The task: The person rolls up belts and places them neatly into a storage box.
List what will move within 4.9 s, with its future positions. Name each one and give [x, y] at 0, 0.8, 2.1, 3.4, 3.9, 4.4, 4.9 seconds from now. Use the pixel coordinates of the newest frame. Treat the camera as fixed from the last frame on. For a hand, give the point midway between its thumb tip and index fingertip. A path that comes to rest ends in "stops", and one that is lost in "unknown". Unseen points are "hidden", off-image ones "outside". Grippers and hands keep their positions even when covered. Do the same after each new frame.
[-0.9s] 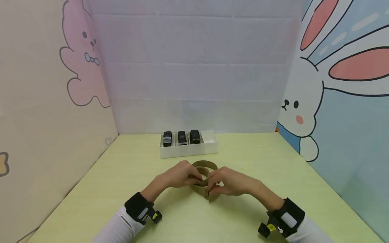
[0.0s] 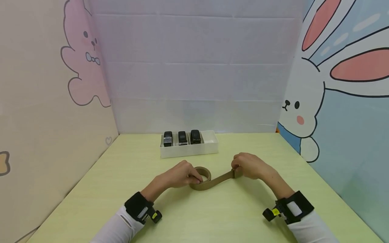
tan belt: [204, 179] [207, 183] [210, 185] [217, 167] [215, 160] [213, 146] [211, 128]
left hand: [200, 183] [204, 190] [207, 193] [200, 153] [206, 151] [209, 143] [209, 128]
right hand: [235, 171] [227, 168] [223, 177] [216, 156] [214, 149] [217, 137] [214, 125]

